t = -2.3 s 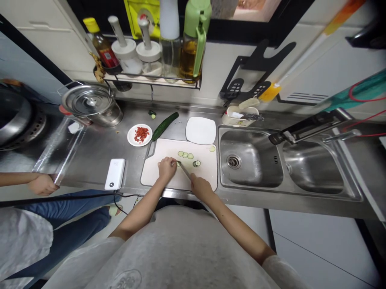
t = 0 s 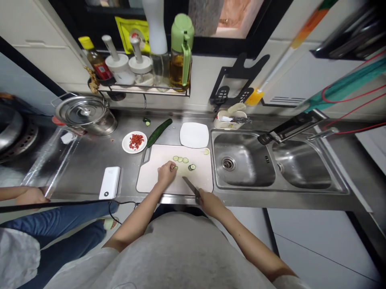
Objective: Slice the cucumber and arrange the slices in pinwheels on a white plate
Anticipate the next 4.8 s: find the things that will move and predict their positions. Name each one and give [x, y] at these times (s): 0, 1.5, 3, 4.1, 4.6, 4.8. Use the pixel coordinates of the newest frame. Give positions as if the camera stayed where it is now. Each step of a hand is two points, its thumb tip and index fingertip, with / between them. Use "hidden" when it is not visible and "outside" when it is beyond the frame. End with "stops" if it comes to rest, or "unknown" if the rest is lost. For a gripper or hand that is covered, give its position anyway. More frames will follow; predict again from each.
cleaver with black handle: [193, 189] [196, 188] [183, 178] [182, 178] [185, 183] [187, 183]
thin cucumber slice: [176, 158] [175, 160] [173, 168] stops
right hand: [201, 198]/[198, 193] [205, 197]/[202, 192] [189, 185]/[188, 183] [188, 186]/[185, 183] [194, 190]/[189, 187] [196, 193]/[192, 189]

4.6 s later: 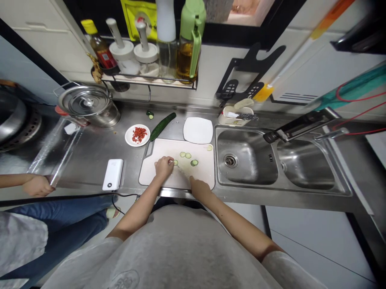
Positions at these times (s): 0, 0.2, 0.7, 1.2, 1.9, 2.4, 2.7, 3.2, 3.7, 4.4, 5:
cleaver with black handle: [187, 178] [189, 179] [193, 180] [197, 183] [196, 183] [194, 180] [193, 180] [194, 177] [187, 173] stops
thin cucumber slice: [183, 154] [183, 154] [183, 154] [183, 154] [183, 154] [183, 155] [183, 155] [178, 162] stops
left hand: [172, 162]/[173, 160] [174, 162]/[173, 161] [181, 161]/[181, 159] [201, 159]/[202, 152] [214, 160]/[211, 152] [180, 155]/[181, 152] [183, 156]/[183, 153] [174, 163]/[176, 160] stops
right hand: [196, 186]/[191, 182] [198, 189]/[194, 185] [204, 190]/[201, 186] [204, 191]/[200, 185] [203, 190]/[200, 184] [203, 189]/[201, 185] [202, 190]/[200, 185] [201, 186]/[200, 184] [194, 181]/[193, 179] stops

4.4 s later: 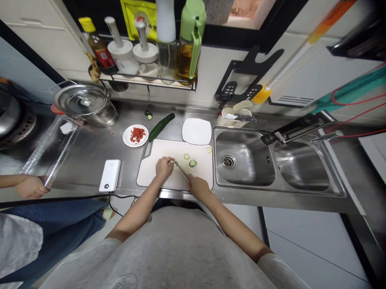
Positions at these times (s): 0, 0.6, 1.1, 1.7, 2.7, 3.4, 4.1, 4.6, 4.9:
cleaver with black handle: [185, 173] [184, 174] [184, 175] [193, 182] [194, 183] [192, 177] [187, 175] stops
thin cucumber slice: [175, 163] [175, 164] [176, 163] [176, 164] [186, 162] stops
thin cucumber slice: [187, 157] [187, 157] [187, 157] [187, 157] [188, 157] [176, 165] stops
left hand: [171, 163]/[174, 160] [172, 163]/[174, 160] [171, 163]/[174, 160] [175, 164]/[175, 162] [185, 156]/[188, 154] [172, 163]/[174, 161] stops
right hand: [191, 181]/[190, 179] [191, 182]/[189, 179] [192, 183]/[189, 180] [202, 193]/[197, 188] [203, 192]/[199, 188] [199, 188]/[196, 184] [194, 184]/[192, 181] stops

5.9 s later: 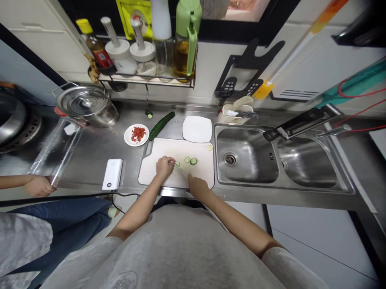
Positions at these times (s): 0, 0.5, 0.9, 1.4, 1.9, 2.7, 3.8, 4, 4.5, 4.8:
cleaver with black handle: [185, 174] [189, 180] [204, 177] [201, 178] stops
square white plate: [197, 129] [197, 129] [197, 129] [197, 129] [197, 129] [197, 129] [198, 130] [197, 128] [187, 147] [186, 151]
thin cucumber slice: [187, 160] [187, 160] [187, 160] [187, 160] [187, 161] [178, 167] [176, 171] stops
thin cucumber slice: [177, 165] [177, 164] [177, 164] [178, 165] [185, 161] [176, 167] [173, 171] stops
dark green stacked cucumber slices: [194, 161] [194, 161] [194, 161] [194, 161] [194, 161] [185, 167] [181, 171] stops
left hand: [172, 162]/[174, 162] [172, 163]/[174, 161] [174, 164]/[174, 161] [175, 164]/[177, 162] [184, 161]/[188, 156] [176, 170]/[178, 168] [183, 137]/[184, 135] [181, 137]/[182, 134] [171, 157]/[172, 155] [169, 161]/[171, 158]
right hand: [193, 183]/[190, 180] [200, 191]/[196, 187] [213, 186]/[210, 178] [205, 183]/[203, 171] [201, 171]/[203, 164] [186, 167]/[186, 165] [213, 137]/[212, 134] [212, 135]/[211, 133] [205, 152]/[203, 151] [203, 158]/[202, 157]

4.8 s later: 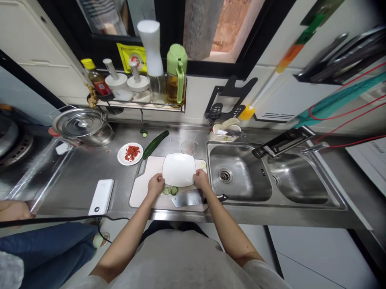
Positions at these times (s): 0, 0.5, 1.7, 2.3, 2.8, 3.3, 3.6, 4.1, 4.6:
thin cucumber slice: [166, 191] [166, 191] [173, 187] [174, 181] [179, 170] [180, 161] stops
left hand: [162, 180]/[164, 176] [163, 182]/[163, 181] [170, 182]/[172, 189] [175, 179]/[173, 178] [181, 167]/[177, 165] [181, 159]/[179, 157] stops
right hand: [196, 176]/[195, 175] [196, 176]/[195, 174] [175, 185]/[173, 186] [175, 181]/[175, 183] [180, 169]/[180, 170] [181, 161]/[181, 162] [181, 160]/[182, 161] stops

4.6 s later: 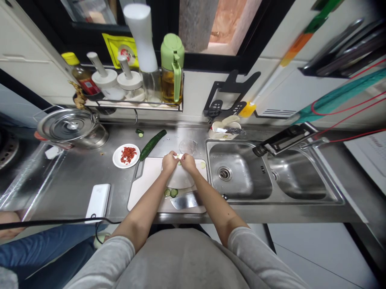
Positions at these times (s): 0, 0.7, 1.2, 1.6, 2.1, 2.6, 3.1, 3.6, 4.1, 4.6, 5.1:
thin cucumber slice: [168, 193] [168, 193] [168, 193] [168, 193] [167, 192] [169, 194] [173, 196] [171, 190] [171, 189] [178, 177] [179, 162]
left hand: [178, 159]/[177, 156] [178, 159]/[177, 156] [169, 155]/[169, 154] [163, 193]/[161, 190] [165, 194]/[165, 192] [169, 200]/[166, 194] [170, 196]/[170, 199] [172, 195]/[169, 193] [172, 193]/[168, 191] [179, 181]/[176, 176] [180, 164]/[175, 162]
right hand: [181, 160]/[181, 160] [181, 160]/[181, 160] [186, 158]/[185, 158] [196, 174]/[196, 173] [188, 197]/[187, 196] [172, 198]/[171, 197] [175, 199]/[172, 198] [174, 197]/[172, 198] [174, 195]/[174, 197] [180, 179]/[179, 179] [182, 162]/[182, 162]

